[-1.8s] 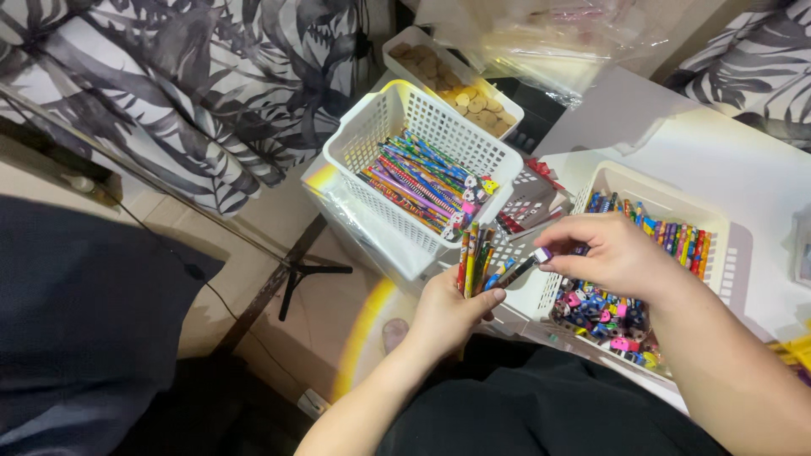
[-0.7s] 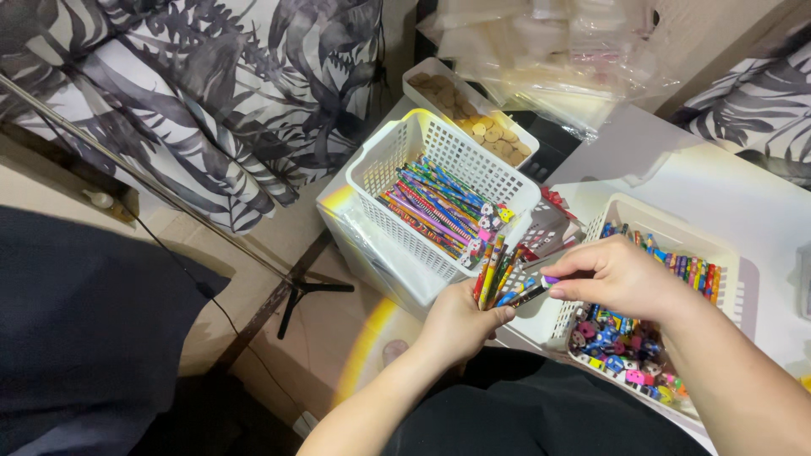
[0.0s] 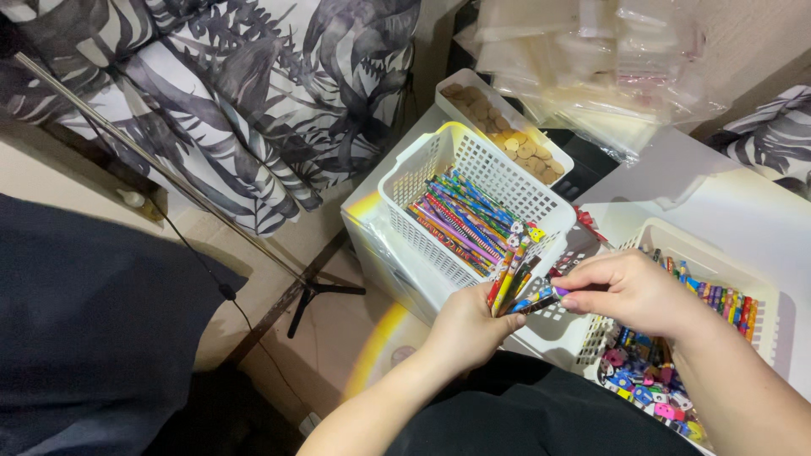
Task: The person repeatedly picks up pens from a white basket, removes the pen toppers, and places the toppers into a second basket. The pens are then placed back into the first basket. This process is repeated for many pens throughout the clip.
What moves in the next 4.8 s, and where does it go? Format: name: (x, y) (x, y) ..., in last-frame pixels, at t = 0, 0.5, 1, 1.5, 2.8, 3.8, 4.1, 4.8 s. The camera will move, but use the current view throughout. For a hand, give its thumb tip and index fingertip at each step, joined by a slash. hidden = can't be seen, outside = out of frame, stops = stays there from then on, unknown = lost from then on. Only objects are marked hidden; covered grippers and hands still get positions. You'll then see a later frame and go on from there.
bunch of colorful pencils: (506, 289) (390, 272) (360, 290) (406, 295) (554, 344) (520, 321) (509, 308) (364, 279)
purple and white topper: (559, 293) (587, 209) hidden hidden hidden hidden hidden hidden
dark patterned pencil: (520, 312) (526, 244) (489, 200) hidden hidden hidden hidden hidden
blue flower topper: hidden hidden hidden hidden (651, 336) (588, 314) (569, 309) (550, 204)
blue patterned pencil: hidden hidden (366, 273) (414, 277) (584, 351) (538, 333) (522, 326) (490, 195)
orange patterned pencil: hidden hidden hidden hidden (572, 337) hidden hidden (372, 267)
left hand: (521, 318)/(524, 303) (408, 242)/(412, 242) (373, 263)/(379, 259) (425, 269)/(430, 261) (593, 355)/(583, 348) (527, 348)/(524, 344) (515, 336)/(512, 332) (372, 263)/(384, 253)
right hand: (567, 305)/(557, 288) (592, 215)/(578, 198) (541, 222)/(540, 224) (546, 222)/(540, 229) (650, 352)/(676, 335) (580, 340)/(577, 308) (558, 330)/(583, 309) (533, 211)/(543, 195)

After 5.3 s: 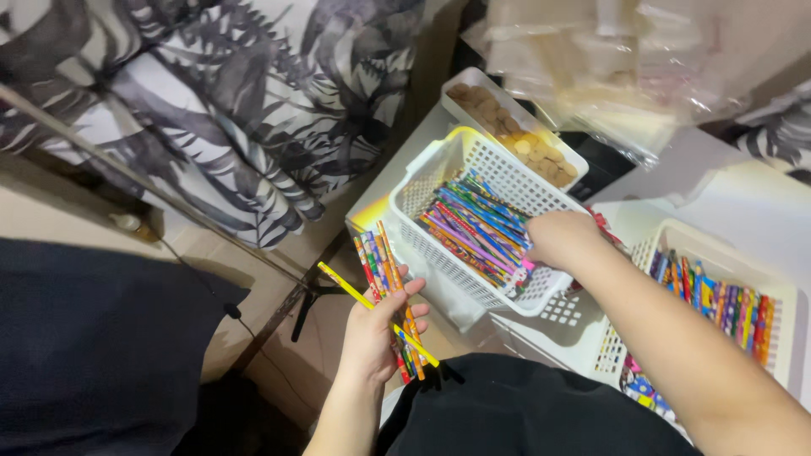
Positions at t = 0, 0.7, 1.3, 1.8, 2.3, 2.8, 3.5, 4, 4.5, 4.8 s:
bunch of colorful pencils: (388, 304) (528, 311) (564, 345) (558, 362) (541, 358) (503, 314) (367, 314) (396, 311) (490, 304) (531, 324)
blue flower topper: (551, 225) (538, 249) stops
pink topper: hidden (637, 361) (662, 338) (657, 316) (635, 325) (571, 251) (456, 180) (466, 177) stops
orange patterned pencil: (399, 289) (544, 312) (580, 350) (577, 365) (561, 358) (531, 302) (496, 212) (502, 205) stops
orange-brown patterned pencil: hidden hidden hidden hidden hidden hidden (377, 309) (408, 301) (509, 301) (553, 323)
purple patterned pencil: hidden (540, 293) (577, 331) (577, 362) (560, 363) (517, 301) (369, 288) (398, 287) (498, 287) (543, 308)
green patterned pencil: hidden hidden hidden hidden hidden hidden hidden hidden (488, 285) (518, 308)
red patterned pencil: hidden hidden hidden hidden hidden hidden (361, 311) (391, 312) (484, 299) (526, 314)
left hand: (404, 290)/(405, 270) (560, 322)/(552, 320) (594, 367)/(576, 357) (590, 391)/(573, 381) (564, 391)/(555, 378) (531, 328)/(524, 315) (380, 293)/(387, 292) (413, 300)/(421, 284) (516, 314)/(518, 297) (559, 329)/(559, 323)
right hand: (528, 258)/(539, 243) (642, 372)/(631, 352) (673, 359)/(660, 341) (664, 330)/(663, 308) (644, 342)/(643, 320) (558, 279)/(561, 239) (467, 185)/(458, 180) (501, 193)/(500, 175) (681, 335)/(672, 334) (649, 360)/(646, 346)

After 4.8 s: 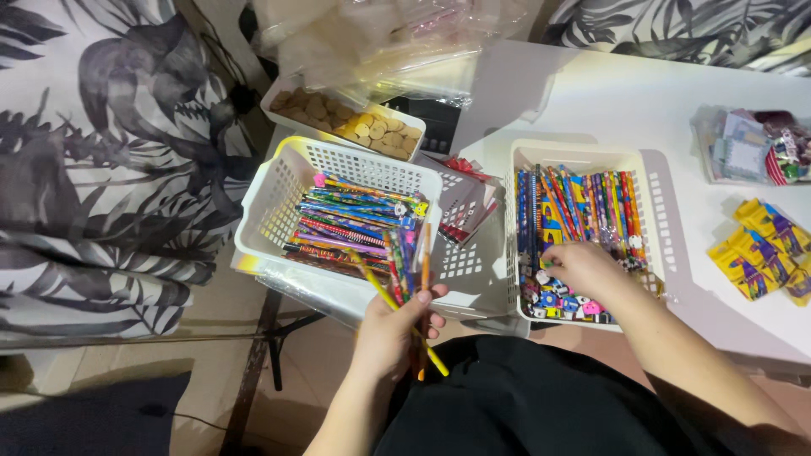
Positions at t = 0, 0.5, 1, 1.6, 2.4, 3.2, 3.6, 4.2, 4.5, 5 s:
bunch of colorful pencils: (405, 299) (439, 315) (435, 319) (428, 317) (354, 306) (274, 349) (305, 328) (445, 308) (453, 319) (464, 322)
green and white topper: (544, 275) (516, 242) (490, 256) (480, 262) (387, 225) (317, 193) hidden hidden hidden hidden
orange-brown patterned pencil: (424, 289) (465, 310) (461, 315) (448, 315) (379, 279) (363, 210) hidden hidden hidden hidden
purple patterned pencil: (411, 279) (451, 302) (451, 309) (441, 309) (356, 276) (273, 330) (306, 315) (456, 296) (474, 305) (493, 315)
green patterned pencil: (382, 292) (441, 306) (442, 311) hidden hidden hidden hidden (449, 290) (461, 298) (482, 313)
red patterned pencil: (398, 291) (435, 305) (435, 310) hidden hidden (268, 346) (294, 324) (443, 296) (451, 302) (465, 317)
left hand: (428, 292)/(434, 285) (467, 317)/(468, 325) (467, 329)/(456, 333) (449, 334)/(449, 318) (369, 294)/(376, 291) (274, 335)/(280, 305) (309, 309)/(303, 289) (464, 297)/(471, 283) (481, 307)/(473, 300) (496, 328)/(487, 330)
right hand: (545, 273)/(542, 261) (525, 249)/(515, 231) (499, 259)/(487, 245) (489, 266)/(476, 255) (382, 249)/(367, 215) (325, 196)/(320, 190) (370, 180)/(363, 164) (555, 275)/(545, 262) (568, 265)/(565, 260) (547, 266)/(547, 258)

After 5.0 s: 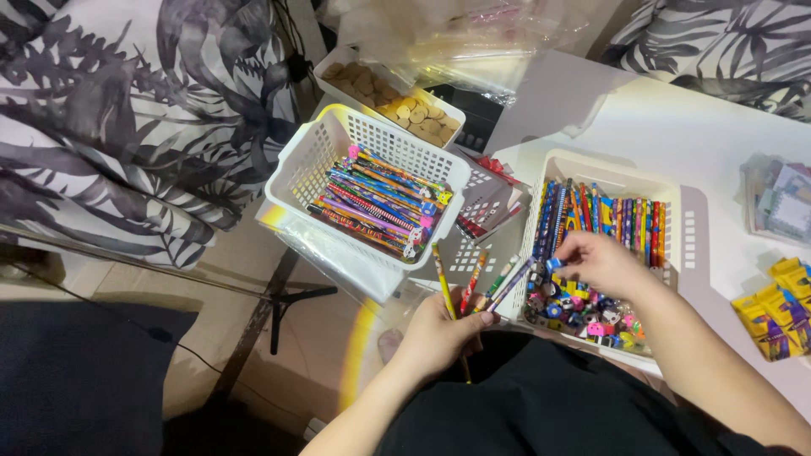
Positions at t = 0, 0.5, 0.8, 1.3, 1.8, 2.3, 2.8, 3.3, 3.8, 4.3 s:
bunch of colorful pencils: (463, 307) (454, 307) (439, 306) (419, 308) (385, 304) (296, 282) (283, 293) (331, 282) (448, 285) (476, 302)
blue flower topper: (554, 265) (538, 243) (523, 244) (497, 250) (452, 248) (408, 98) (337, 171) (344, 173) stops
purple patterned pencil: (492, 305) (492, 295) (479, 290) (450, 300) (410, 298) (384, 191) (382, 198) hidden hidden hidden
green patterned pencil: (482, 301) (477, 302) (461, 300) (438, 303) (399, 299) (301, 258) (288, 269) (340, 261) (468, 270) (500, 281)
red patterned pencil: (464, 301) (460, 301) (445, 300) (426, 305) (387, 304) (295, 272) (282, 282) (332, 272) (451, 281) (481, 291)
left hand: (492, 318)/(483, 319) (492, 314)/(480, 314) (475, 310)/(467, 306) (440, 318)/(443, 304) (409, 309)/(402, 310) (307, 262)/(319, 248) (287, 270)/(301, 258) (343, 267)/(352, 250) (471, 286)/(472, 275) (500, 293)/(499, 284)
right hand: (557, 275)/(559, 266) (551, 245)/(546, 231) (530, 248)/(518, 217) (509, 249)/(501, 238) (461, 252)/(456, 234) (405, 129)/(418, 87) (351, 172)/(338, 160) (416, 163)/(409, 140) (578, 312)/(567, 288) (589, 313)/(577, 308)

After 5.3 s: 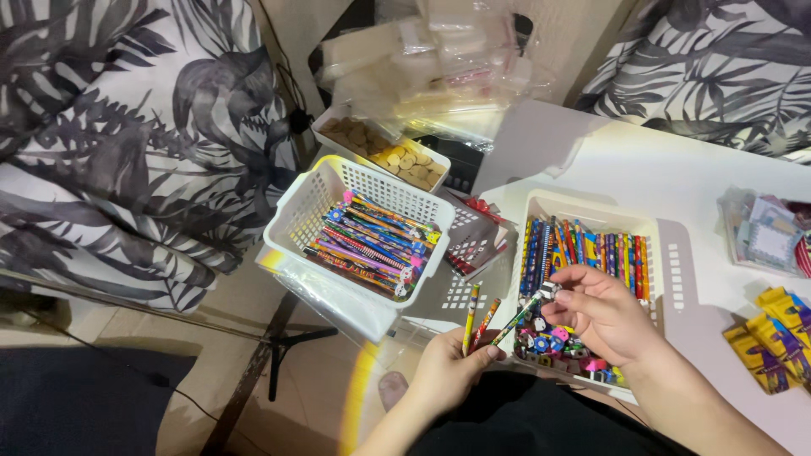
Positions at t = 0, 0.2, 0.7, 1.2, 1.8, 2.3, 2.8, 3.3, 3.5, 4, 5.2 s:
bunch of colorful pencils: (474, 337) (465, 341) (438, 340) (419, 338) (397, 335) (378, 329) (320, 322) (309, 323) (313, 322) (387, 314) (458, 338)
black and white topper: (549, 291) (537, 287) (503, 282) (473, 274) (454, 271) (427, 275) (378, 178) (332, 217) (342, 225) hidden hidden
green patterned pencil: (503, 333) (493, 334) (467, 330) (444, 324) (423, 318) (402, 315) (362, 249) (368, 245) (378, 250) hidden hidden
red patterned pencil: (479, 334) (470, 336) (442, 335) (423, 330) (403, 330) (382, 326) (325, 314) (311, 313) (314, 312) (392, 309) (471, 333)
left hand: (497, 351)/(499, 352) (489, 351)/(493, 341) (458, 349)/(464, 334) (440, 344)/(445, 329) (415, 341)/(419, 332) (396, 337)/(399, 326) (332, 301)/(347, 287) (316, 308)/(323, 298) (321, 321)/(322, 306) (397, 316)/(394, 306) (473, 346)/(473, 345)
right hand: (560, 297)/(554, 281) (550, 285)/(552, 277) (511, 275)/(516, 272) (485, 271)/(489, 271) (462, 276)/(458, 260) (433, 278)/(431, 263) (372, 208)/(384, 170) (346, 222)/(326, 205) (352, 227)/(340, 217) (497, 220)/(489, 206) (512, 286)/(513, 277)

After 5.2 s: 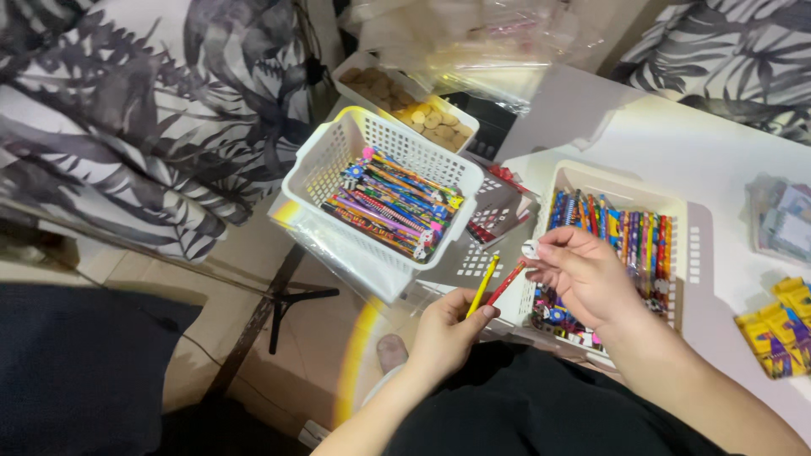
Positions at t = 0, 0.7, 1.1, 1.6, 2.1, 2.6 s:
bunch of colorful pencils: (479, 301) (445, 298) (394, 270) (318, 274) (329, 269) (421, 263)
white topper: (531, 250) (486, 255) (448, 193) (353, 174) hidden hidden
red patterned pencil: (493, 298) (456, 293) (425, 251) (393, 202) hidden hidden
left hand: (494, 310)/(493, 309) (455, 305)/(455, 307) (402, 270)/(412, 252) (318, 268)/(332, 252) (331, 263)/(344, 249) (423, 261)/(440, 249)
right hand: (540, 253)/(543, 244) (492, 261)/(492, 251) (436, 213)/(448, 184) (365, 181)/(352, 164) (356, 196)/(351, 182) (560, 246)/(553, 235)

